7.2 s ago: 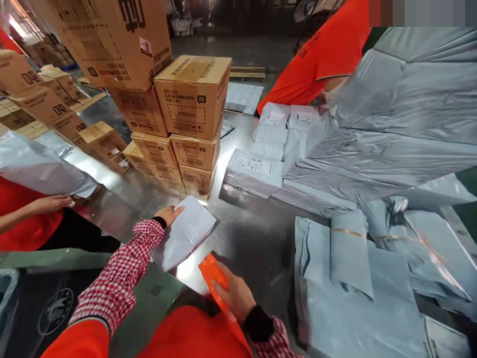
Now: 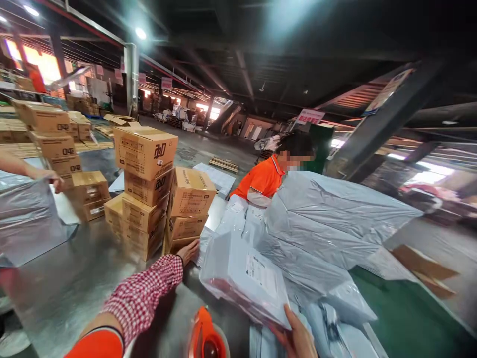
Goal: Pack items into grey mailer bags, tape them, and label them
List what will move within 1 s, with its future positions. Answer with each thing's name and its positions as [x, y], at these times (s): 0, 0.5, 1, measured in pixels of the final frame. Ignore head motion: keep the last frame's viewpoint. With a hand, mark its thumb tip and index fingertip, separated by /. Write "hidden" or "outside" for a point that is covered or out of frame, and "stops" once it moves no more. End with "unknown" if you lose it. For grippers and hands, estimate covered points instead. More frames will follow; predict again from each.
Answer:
left hand: [191, 260]/[202, 258] [174, 261]/[183, 265] [177, 262]/[183, 264]

